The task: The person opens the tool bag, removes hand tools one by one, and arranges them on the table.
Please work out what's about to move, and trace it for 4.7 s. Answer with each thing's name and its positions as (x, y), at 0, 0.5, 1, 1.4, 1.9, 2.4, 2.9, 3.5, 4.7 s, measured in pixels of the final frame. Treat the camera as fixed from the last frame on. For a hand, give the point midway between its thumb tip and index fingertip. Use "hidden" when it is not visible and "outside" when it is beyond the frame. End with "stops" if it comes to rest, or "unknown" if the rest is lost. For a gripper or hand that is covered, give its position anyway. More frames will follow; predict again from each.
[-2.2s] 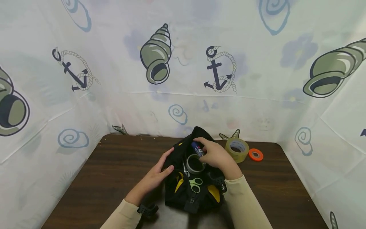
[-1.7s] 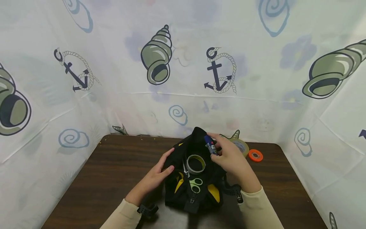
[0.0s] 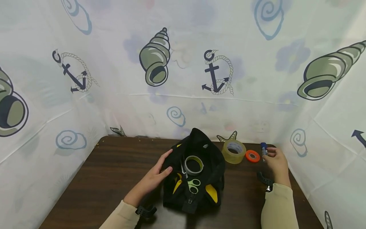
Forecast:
blue glue stick: (264, 151) (264, 155) (262, 156) stops
right hand: (260, 153) (261, 156) (259, 156) (258, 155) (262, 153) (260, 143) (259, 134) (237, 134) (196, 141)

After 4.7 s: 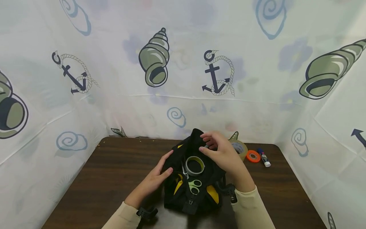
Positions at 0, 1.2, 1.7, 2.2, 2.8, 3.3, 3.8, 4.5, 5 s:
white tape roll with yellow core: (194, 165) (192, 168) (192, 167) (192, 168) (189, 168) (189, 169) (191, 161) (189, 154) (199, 151)
right hand: (196, 143) (184, 160) (184, 165) (185, 167) (184, 165) (184, 160) (185, 153) (189, 146) (202, 146)

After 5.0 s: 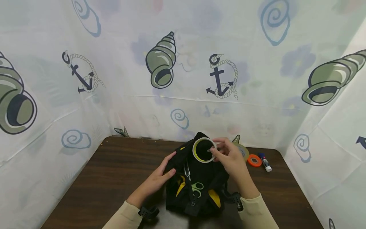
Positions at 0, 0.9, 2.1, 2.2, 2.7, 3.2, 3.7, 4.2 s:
white tape roll with yellow core: (205, 150) (233, 159) (242, 178) stops
right hand: (207, 145) (237, 156) (243, 175) (241, 175) (240, 176) (241, 177) (242, 176) (246, 175)

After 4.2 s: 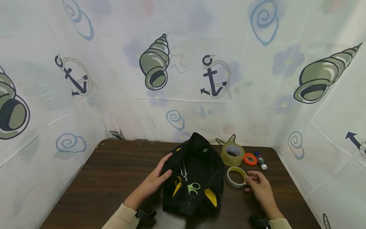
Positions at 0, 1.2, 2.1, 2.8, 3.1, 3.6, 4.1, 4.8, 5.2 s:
right hand: (241, 174) (234, 158) (205, 149) (185, 148) (181, 152) (179, 161) (178, 163) (179, 171) (181, 169)

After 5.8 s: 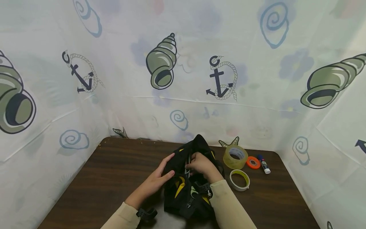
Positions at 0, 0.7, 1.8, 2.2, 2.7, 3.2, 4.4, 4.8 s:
white and black utility knife: (188, 168) (195, 157) (205, 157) (214, 157) (218, 159) (230, 165) (260, 187) (259, 186)
right hand: (183, 163) (191, 155) (201, 155) (209, 154) (215, 156) (227, 162) (257, 186) (255, 187)

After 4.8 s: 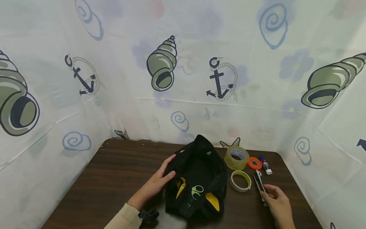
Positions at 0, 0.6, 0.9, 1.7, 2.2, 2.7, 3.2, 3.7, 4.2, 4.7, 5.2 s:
green-handled scissors: (196, 191) (196, 191) (196, 191) (196, 191) (196, 191) (196, 191) (196, 191) (196, 191) (196, 192) (193, 175) (193, 173)
right hand: (257, 188) (256, 187) (255, 187) (257, 184) (235, 172) (212, 162) (195, 157) (182, 164) (184, 179) (186, 165) (187, 169)

